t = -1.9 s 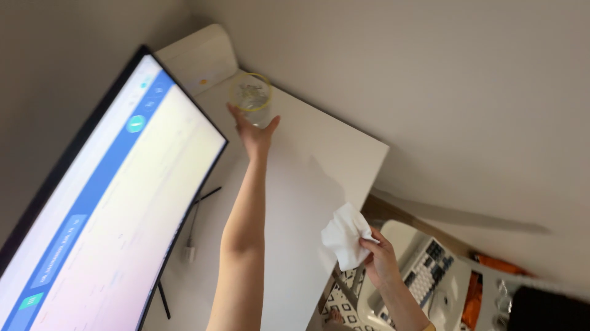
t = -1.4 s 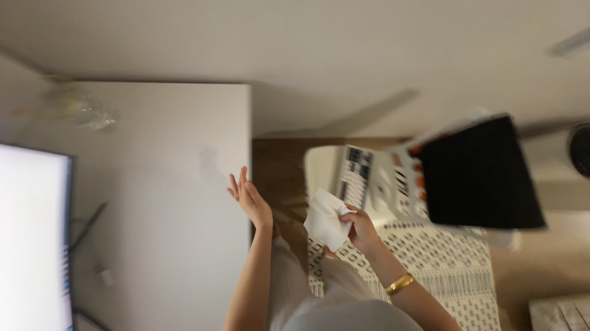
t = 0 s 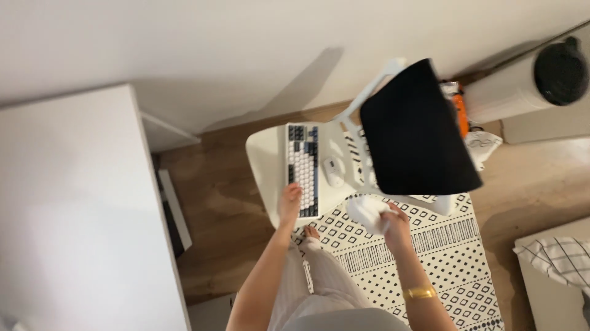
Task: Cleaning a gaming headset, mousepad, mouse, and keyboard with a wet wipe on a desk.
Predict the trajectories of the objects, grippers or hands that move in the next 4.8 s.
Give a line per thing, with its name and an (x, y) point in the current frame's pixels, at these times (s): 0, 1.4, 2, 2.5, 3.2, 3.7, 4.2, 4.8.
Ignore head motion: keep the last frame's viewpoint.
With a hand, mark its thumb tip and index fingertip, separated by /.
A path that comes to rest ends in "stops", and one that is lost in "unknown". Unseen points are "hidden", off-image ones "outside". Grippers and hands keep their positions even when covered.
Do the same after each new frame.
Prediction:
white wet wipe: (367, 212) (464, 153) (499, 92) (294, 95) (134, 119) (39, 142) (140, 159) (153, 148)
large black mousepad: (417, 136) (403, 144) (338, 154) (137, 269) (99, 322) (30, 318) (74, 279) (87, 268)
left hand: (301, 190)/(298, 184) (358, 171)/(354, 170) (250, 255)/(244, 268) outside outside outside outside outside
right hand: (385, 214)/(387, 203) (462, 147)/(451, 142) (516, 69)/(504, 53) (295, 50)/(281, 47) (114, 88)/(79, 70) (14, 128)/outside (131, 146)/(111, 142) (150, 138)/(140, 134)

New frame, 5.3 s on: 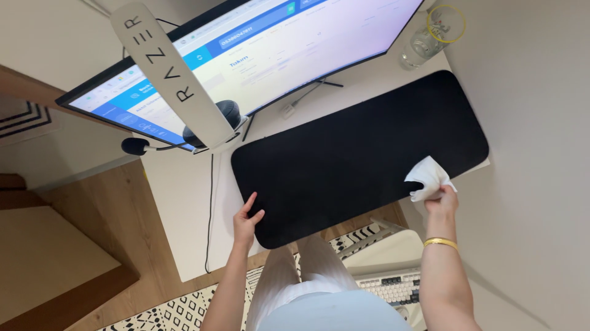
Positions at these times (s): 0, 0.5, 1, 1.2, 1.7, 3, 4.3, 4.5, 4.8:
white wet wipe: (429, 177) (428, 176) (426, 182) (419, 176) (416, 177) (424, 175) (438, 193) (452, 210) (457, 217)
large black mousepad: (360, 156) (360, 154) (359, 155) (352, 153) (347, 155) (343, 152) (360, 148) stops
left hand: (263, 210)/(254, 191) (264, 208)/(256, 188) (263, 205)/(255, 186) (262, 206)/(252, 187) (261, 209)/(251, 190) (262, 208)/(251, 190) (269, 218)/(262, 207) stops
right hand: (440, 182)/(439, 171) (439, 182)/(437, 173) (438, 187)/(438, 179) (433, 182)/(434, 174) (427, 181)/(429, 175) (438, 175)/(436, 168) (451, 202)/(456, 191) (464, 217)/(467, 203) (469, 226)/(471, 212)

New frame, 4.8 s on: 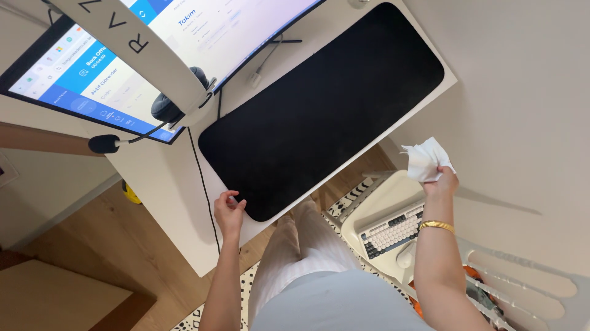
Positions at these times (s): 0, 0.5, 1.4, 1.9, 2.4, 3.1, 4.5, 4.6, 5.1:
white wet wipe: (426, 160) (356, 114) (344, 103) (344, 103) (344, 103) (344, 103) (341, 108) (342, 110) (285, 98)
large black mousepad: (321, 111) (320, 115) (315, 106) (315, 106) (317, 106) (314, 97) (310, 99) stops
left hand: (244, 201)/(236, 194) (244, 205)/(234, 196) (232, 190)/(229, 197) (231, 189)/(228, 196) (232, 188)/(227, 196) (277, 171)/(272, 168) (215, 120)/(208, 116) (209, 110)/(200, 105) (196, 93)/(186, 87)
right hand: (438, 165)/(439, 151) (375, 110)/(371, 99) (429, 72)/(435, 72) (430, 71)/(436, 71) (434, 70)/(439, 71) (395, 91)/(402, 86) (321, 125)/(328, 100) (315, 124)/(328, 98) (263, 117)/(275, 88)

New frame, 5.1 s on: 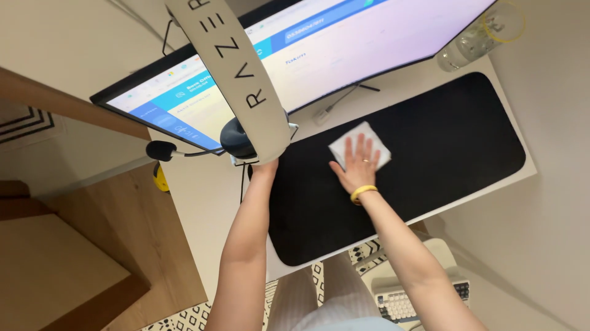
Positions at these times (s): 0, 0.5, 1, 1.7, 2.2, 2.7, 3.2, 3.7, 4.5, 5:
white wet wipe: (360, 148) (378, 201) (341, 213) (452, 164) (460, 173) (469, 161) (399, 197) (482, 100) (496, 129) (352, 205)
left hand: (274, 130)/(265, 120) (283, 216)/(279, 201) (279, 226)/(270, 208) (273, 236)/(271, 218) (272, 232)/(272, 214) (273, 231)/(270, 214) (271, 228)/(264, 212) (272, 226)/(265, 211) (275, 223)/(265, 206) (275, 215)/(265, 198)
right hand: (331, 162)/(351, 136) (356, 219)/(365, 190) (330, 235)/(333, 202) (410, 171)/(437, 151) (429, 187)/(450, 164) (431, 183)/(450, 158) (384, 215)/(391, 186) (440, 110)/(473, 89) (451, 135)/(483, 114) (338, 230)/(347, 195)

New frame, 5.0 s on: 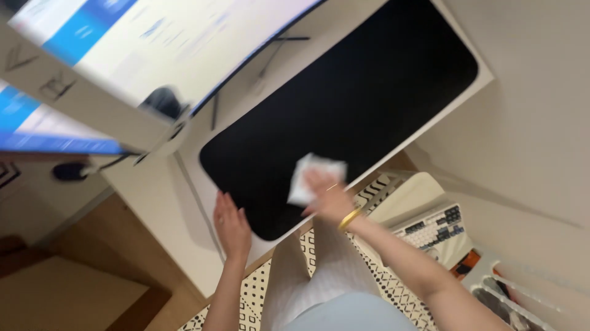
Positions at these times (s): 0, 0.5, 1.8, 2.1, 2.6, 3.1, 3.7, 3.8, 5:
white wet wipe: (316, 180) (271, 149) (280, 154) (325, 199) (334, 163) (463, 67) (293, 189) (289, 198) (340, 217)
left hand: (239, 208)/(225, 192) (242, 208)/(232, 190) (237, 198)/(230, 182) (245, 200)/(233, 180) (252, 200)/(237, 183) (245, 197)/(235, 184) (245, 195)/(232, 181) (245, 196)/(234, 182) (303, 219)/(314, 197)
right hand: (308, 209)/(309, 171) (254, 179)/(262, 141) (264, 188)/(273, 150) (319, 224)/(318, 187) (320, 196)/(326, 157) (426, 76)/(453, 56) (289, 214)/(279, 187) (287, 219)/(276, 197) (380, 217)/(355, 200)

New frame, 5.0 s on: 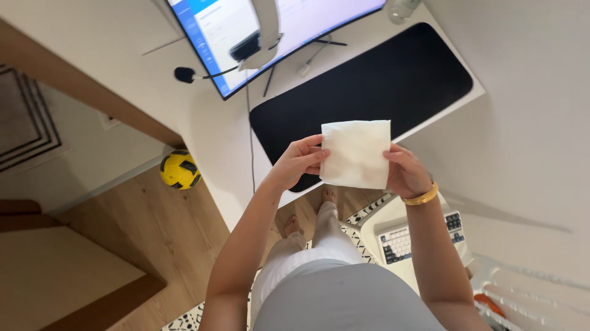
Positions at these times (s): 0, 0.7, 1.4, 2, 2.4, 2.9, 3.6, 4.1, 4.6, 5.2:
white wet wipe: (356, 154) (420, 187) (323, 180) (345, 198) (392, 254) (390, 253) (412, 224) (467, 217) (447, 186) (395, 217)
white computer mouse: (426, 268) (426, 268) (426, 268) (426, 268) (426, 268) (426, 268) (430, 261) (440, 220) (399, 207) (384, 197)
left hand: (327, 151)/(336, 139) (395, 168)/(413, 163) (321, 180)/(323, 173) (349, 195)/(354, 193) (397, 255)/(398, 254) (393, 253)/(388, 230) (413, 240)/(410, 229) (429, 205)/(444, 213) (391, 185)/(407, 189) (369, 174)/(395, 179)
right hand: (388, 154)/(368, 144) (452, 191)/(448, 188) (353, 177)/(346, 174) (347, 213)/(346, 209) (391, 263)/(390, 254) (403, 280)/(412, 291) (416, 260)/(428, 266) (460, 243)/(474, 230) (469, 213)/(475, 190) (405, 233)/(398, 209)

